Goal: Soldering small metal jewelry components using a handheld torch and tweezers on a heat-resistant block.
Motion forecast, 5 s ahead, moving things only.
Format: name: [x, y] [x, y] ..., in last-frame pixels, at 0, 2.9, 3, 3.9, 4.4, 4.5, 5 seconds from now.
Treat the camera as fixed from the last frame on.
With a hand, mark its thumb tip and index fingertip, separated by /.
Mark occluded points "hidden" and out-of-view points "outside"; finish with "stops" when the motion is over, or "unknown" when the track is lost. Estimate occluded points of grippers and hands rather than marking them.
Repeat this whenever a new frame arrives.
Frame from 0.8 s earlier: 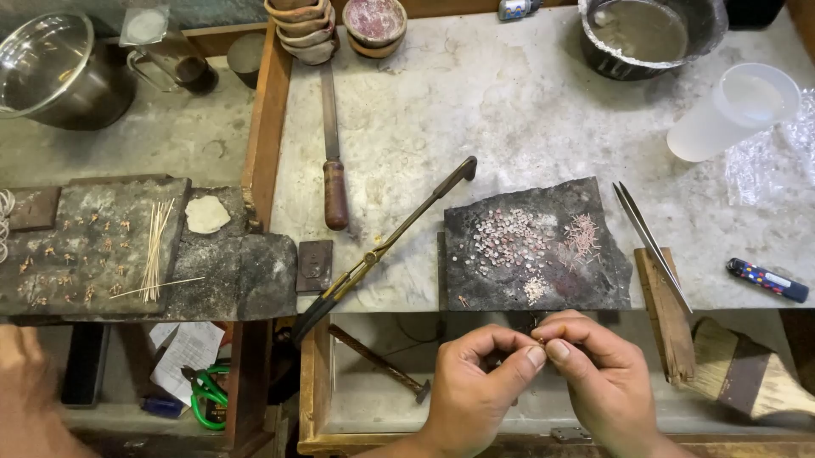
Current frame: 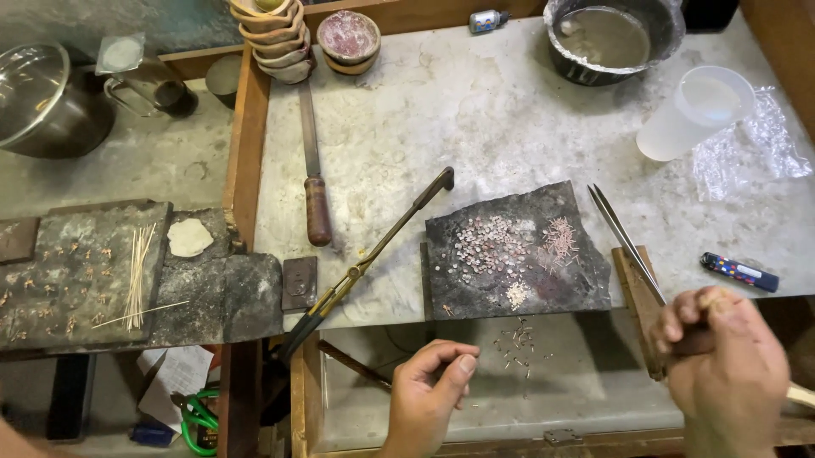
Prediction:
left hand: [469, 359]/[478, 357] [435, 353]/[447, 350] [437, 354]/[450, 351] [437, 353]/[449, 349] [434, 351]/[446, 349] stops

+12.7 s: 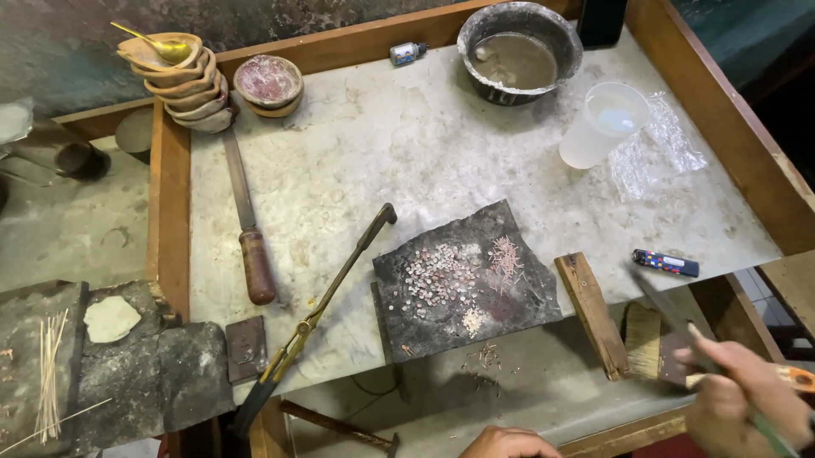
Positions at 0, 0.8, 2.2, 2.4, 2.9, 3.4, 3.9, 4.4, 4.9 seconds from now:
brass soldering torch: [315, 316] [315, 316] [289, 358] [314, 382] [345, 404] [346, 409] [330, 391] [339, 401] [306, 378]
long steel tweezers: [707, 352] [637, 266] [597, 259] stops
blue lighter with colorful dots: [666, 262] [666, 262] [690, 289] [534, 338] [479, 344] [476, 325] [538, 325] [476, 319] [620, 308]
left hand: outside outside [293, 384]/[263, 351] [308, 409]/[289, 366] [336, 428]/[315, 408] [333, 430]/[315, 411] [318, 413]/[306, 393] [326, 421]/[311, 398] [289, 403]/[282, 384]
right hand: [702, 369]/[694, 330] [633, 278]/[624, 256] [678, 295]/[670, 273] [542, 343]/[517, 317] [491, 319]/[475, 331] [479, 297]/[475, 338] [546, 301]/[531, 333] [481, 301]/[481, 331] [634, 302]/[600, 291]

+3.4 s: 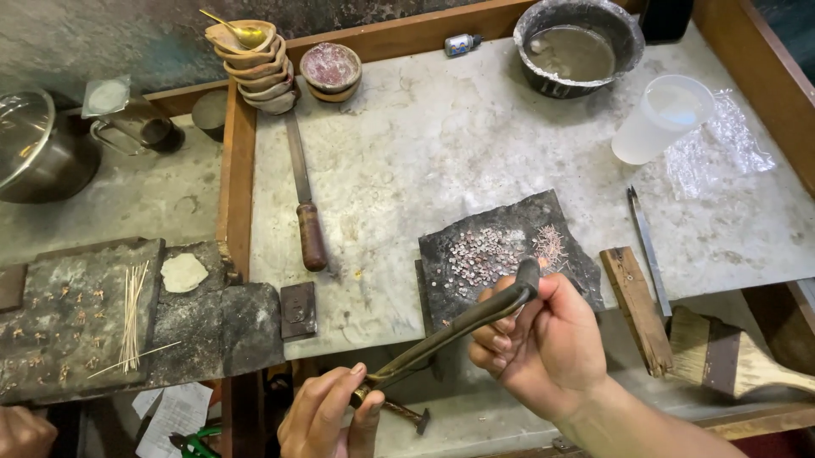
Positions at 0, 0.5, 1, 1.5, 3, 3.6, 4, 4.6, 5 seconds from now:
brass soldering torch: [393, 369] [379, 352] [388, 361] [361, 335] [373, 322] [383, 323] [382, 321] [378, 321] [375, 320]
long steel tweezers: [649, 251] [649, 251] [649, 251] [649, 251] [713, 288] [673, 323] [665, 321] [662, 314] [663, 303]
blue lighter with colorful dots: [522, 303] [585, 307] [522, 298] [669, 305] [736, 236] stops
left hand: [378, 389]/[363, 370] [366, 372]/[354, 354] [373, 380]/[360, 358] [343, 358]/[335, 342] [354, 332]/[349, 329] [366, 329]/[358, 327] [365, 330]/[357, 326] [360, 328]/[354, 323] [355, 330]/[349, 317]
right hand: [526, 279]/[520, 316] [594, 287]/[577, 315] [527, 283]/[526, 310] [685, 300]/[648, 287] [761, 321]/[723, 305] [623, 320]/[624, 305] [628, 326]/[622, 316] [627, 318]/[627, 305] [617, 305]/[619, 297]

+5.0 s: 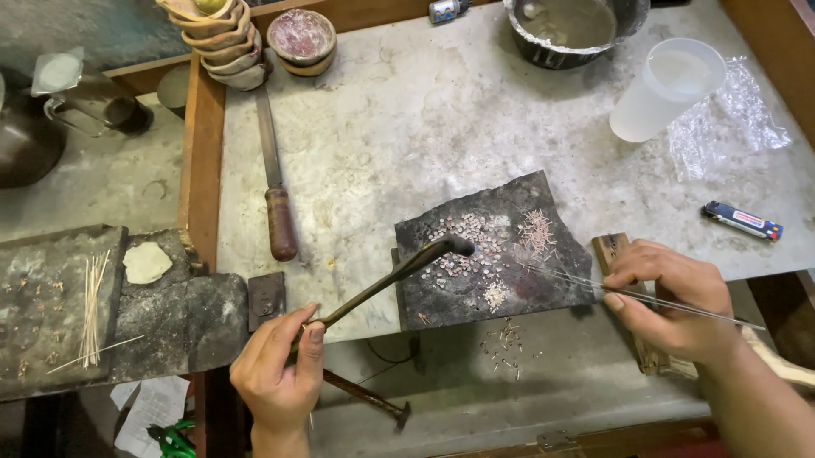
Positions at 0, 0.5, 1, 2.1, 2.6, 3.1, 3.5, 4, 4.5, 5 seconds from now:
long steel tweezers: [653, 299] [646, 299] [639, 301] [639, 299] [640, 300] [635, 301] [634, 300] [676, 264] [662, 230] [641, 231]
right hand: [605, 298]/[608, 289] [611, 296]/[614, 286] [604, 295]/[609, 287] [604, 295]/[606, 286] [602, 295]/[604, 286] [598, 298]/[599, 290] [596, 298]/[598, 289] [642, 247]/[651, 242] [680, 248]/[674, 234] [721, 233]/[734, 207]

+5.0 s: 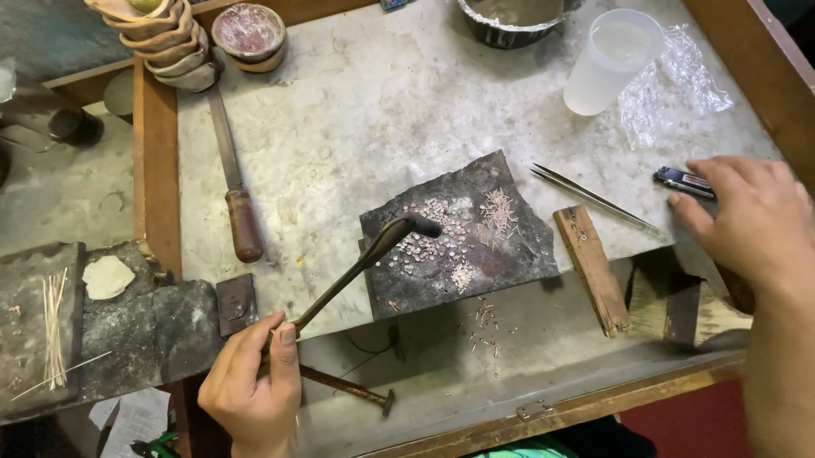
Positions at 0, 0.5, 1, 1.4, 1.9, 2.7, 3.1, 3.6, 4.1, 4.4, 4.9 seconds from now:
brass soldering torch: [309, 314] [315, 338] [321, 360] [291, 333] [298, 312] [312, 317] [300, 313] [319, 314] [303, 316] [330, 319] [301, 313]
long steel tweezers: [595, 197] [595, 197] [595, 197] [595, 197] [595, 197] [642, 159] [656, 207] [588, 273] [586, 273] [595, 292] [600, 289]
blue lighter with colorful dots: [689, 183] [603, 287] [460, 298] [647, 209] [677, 197] stops
left hand: [288, 326]/[279, 317] [293, 353]/[283, 341] [294, 377]/[278, 357] [260, 349]/[256, 333] [271, 329]/[269, 313] [283, 333]/[282, 313] [276, 330]/[273, 312] [295, 329]/[291, 311] [277, 332]/[275, 314] [302, 332]/[301, 312] [276, 328]/[273, 311]
right hand: [676, 197]/[687, 171] [609, 286]/[583, 263] [463, 284]/[458, 324] [650, 221]/[645, 216] [636, 244]/[653, 228] [655, 146]/[664, 147] [615, 206]/[620, 192] [553, 273]/[556, 263] [549, 272]/[553, 263] [553, 287]/[557, 280] [558, 285]/[565, 278]

